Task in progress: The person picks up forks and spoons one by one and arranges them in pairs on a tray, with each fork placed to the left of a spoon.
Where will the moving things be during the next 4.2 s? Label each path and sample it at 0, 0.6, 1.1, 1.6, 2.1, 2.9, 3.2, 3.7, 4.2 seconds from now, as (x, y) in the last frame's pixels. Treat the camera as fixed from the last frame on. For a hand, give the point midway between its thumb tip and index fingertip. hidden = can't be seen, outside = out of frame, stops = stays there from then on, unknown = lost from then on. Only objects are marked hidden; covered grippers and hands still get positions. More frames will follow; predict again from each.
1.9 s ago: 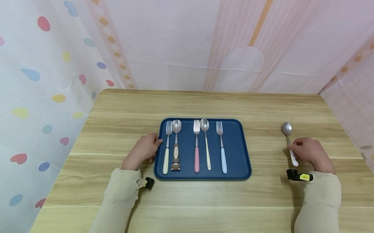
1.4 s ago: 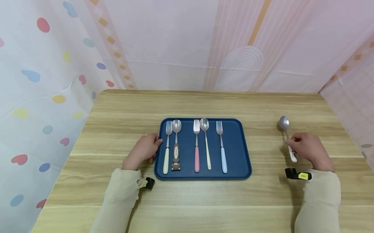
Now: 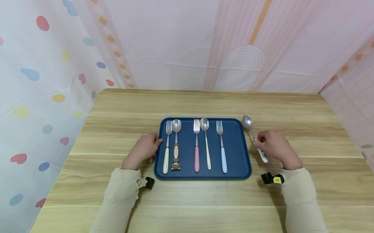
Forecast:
spoon with white patterned handle: (255, 139) (245, 142) (239, 144) (235, 144) (233, 144) (232, 144) (231, 144) (231, 145) hidden
right hand: (248, 143) (239, 146) (233, 148) (229, 149) (226, 150) (224, 150) stops

